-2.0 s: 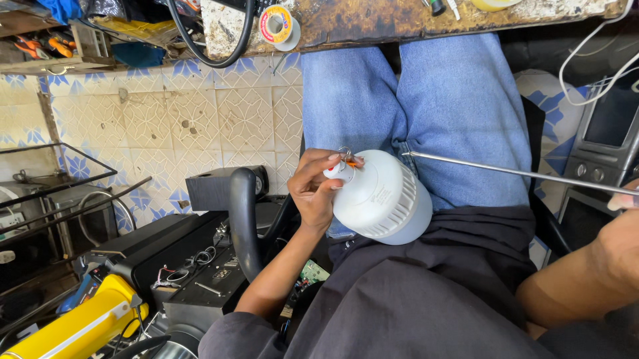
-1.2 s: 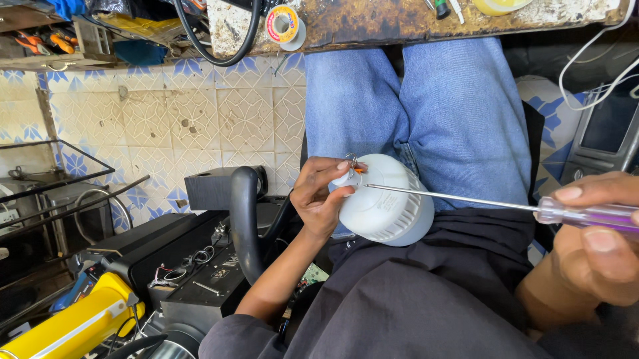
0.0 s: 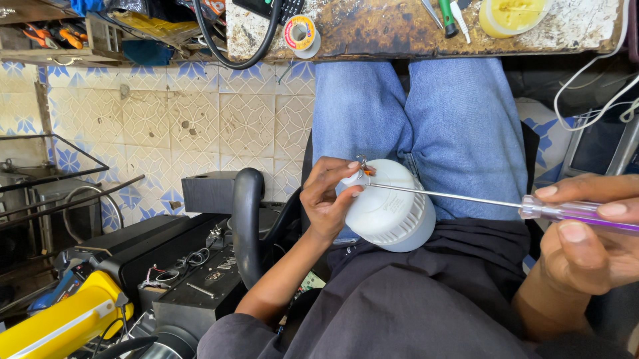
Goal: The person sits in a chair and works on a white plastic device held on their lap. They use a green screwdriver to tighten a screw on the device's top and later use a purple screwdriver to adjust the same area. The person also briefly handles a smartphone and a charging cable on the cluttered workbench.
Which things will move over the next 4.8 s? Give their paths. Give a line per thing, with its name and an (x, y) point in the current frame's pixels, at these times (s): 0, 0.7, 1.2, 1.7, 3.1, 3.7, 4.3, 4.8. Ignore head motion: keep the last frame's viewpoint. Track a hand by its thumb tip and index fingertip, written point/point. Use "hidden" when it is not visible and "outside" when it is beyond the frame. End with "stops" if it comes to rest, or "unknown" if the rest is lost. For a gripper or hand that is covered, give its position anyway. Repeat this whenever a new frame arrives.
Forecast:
white plastic LED bulb: (389, 204) (389, 209) (384, 213) (385, 216) stops
long purple-handled screwdriver: (513, 204) (506, 231) (509, 209) (492, 190) (420, 180) (394, 201) (380, 179) (382, 170)
left hand: (359, 187)/(354, 166) (373, 188)/(363, 169) (372, 189)/(365, 171) (372, 194)/(362, 177) (356, 198)/(352, 175) (350, 194)/(348, 168) stops
right hand: (579, 224)/(609, 206) (558, 269)/(590, 267) (563, 229)/(597, 208) (517, 196)/(548, 163) (457, 173)/(375, 143) (419, 218)/(381, 168) (396, 179)/(366, 162) (393, 167)/(390, 140)

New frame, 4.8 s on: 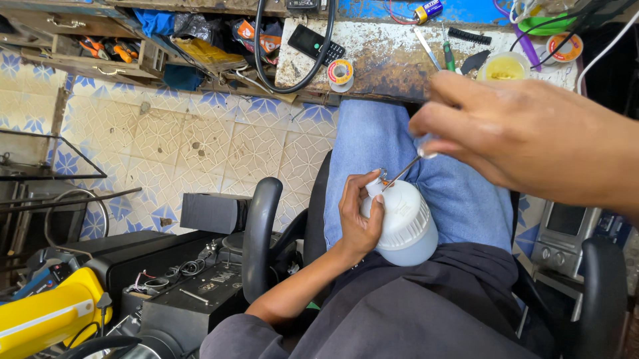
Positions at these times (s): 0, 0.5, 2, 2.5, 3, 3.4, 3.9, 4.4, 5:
long purple-handled screwdriver: (421, 155) (432, 167) (437, 162) (436, 160) (427, 166) (427, 163) (432, 166) (437, 171) (578, 165)
left hand: (377, 194)/(377, 174) (375, 196)/(376, 176) (379, 197)/(381, 176) (377, 195)/(377, 175) (376, 192)/(377, 173) (375, 192)/(377, 172) (375, 191)/(375, 172) (376, 190)/(376, 171) (393, 180)/(400, 150)
right hand: (431, 152)/(430, 134) (430, 164)/(476, 146) (434, 160)/(470, 130) (469, 158)/(439, 153) (465, 154)/(435, 164) (455, 157)/(435, 156) (439, 171)/(452, 143) (442, 173)/(467, 152) (638, 176)/(617, 168)

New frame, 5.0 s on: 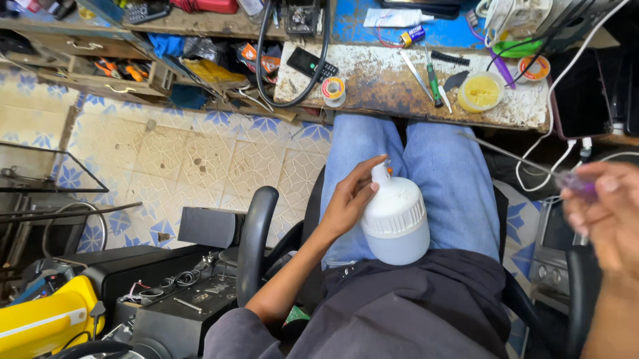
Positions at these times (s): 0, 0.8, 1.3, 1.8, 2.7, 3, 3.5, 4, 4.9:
white plastic LED bulb: (395, 217) (389, 230) (384, 232) (390, 206) (397, 192) (401, 190) (400, 184) stops
long purple-handled screwdriver: (547, 172) (427, 194) (429, 180) (449, 161) (446, 91) (445, 91) (437, 118) (421, 148) (425, 152)
left hand: (378, 184)/(385, 157) (368, 185)/(368, 162) (381, 187)/(376, 161) (382, 155)/(381, 143) (393, 145)/(402, 128) (394, 147)/(400, 128) (377, 128)/(380, 114) (350, 115)/(354, 103) (348, 115)/(353, 111)
right hand: (598, 180)/(581, 174) (449, 212)/(431, 204) (447, 200)/(432, 192) (481, 178)/(469, 175) (456, 102)/(461, 96) (454, 101)/(459, 95) (455, 131)/(459, 122) (443, 160)/(442, 153) (448, 167)/(450, 158)

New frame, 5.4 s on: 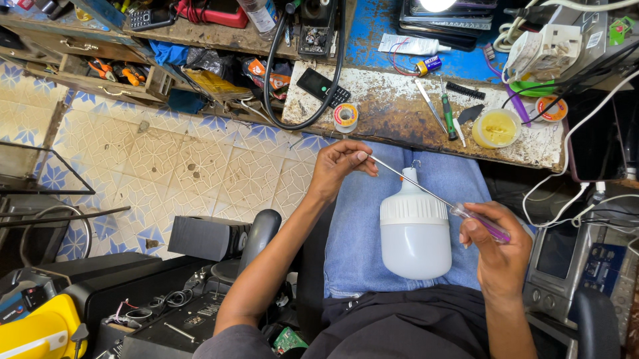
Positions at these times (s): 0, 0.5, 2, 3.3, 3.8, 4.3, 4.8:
white plastic LED bulb: (414, 229) (414, 229) (423, 259) (424, 269) (425, 269) (430, 275) (428, 274)
long purple-handled screwdriver: (443, 201) (444, 201) (564, 282) (559, 305) (570, 324) (559, 335) (543, 328)
left hand: (364, 155)/(369, 152) (365, 155)/(369, 152) (426, 220)/(430, 198) (419, 230)/(426, 220) (419, 226)/(438, 216) (423, 242)/(435, 228) (420, 239)/(430, 223)
right hand: (468, 218)/(468, 208) (467, 218)/(466, 207) (624, 324)/(637, 304) (610, 335)/(627, 323) outside outside outside/(602, 356)

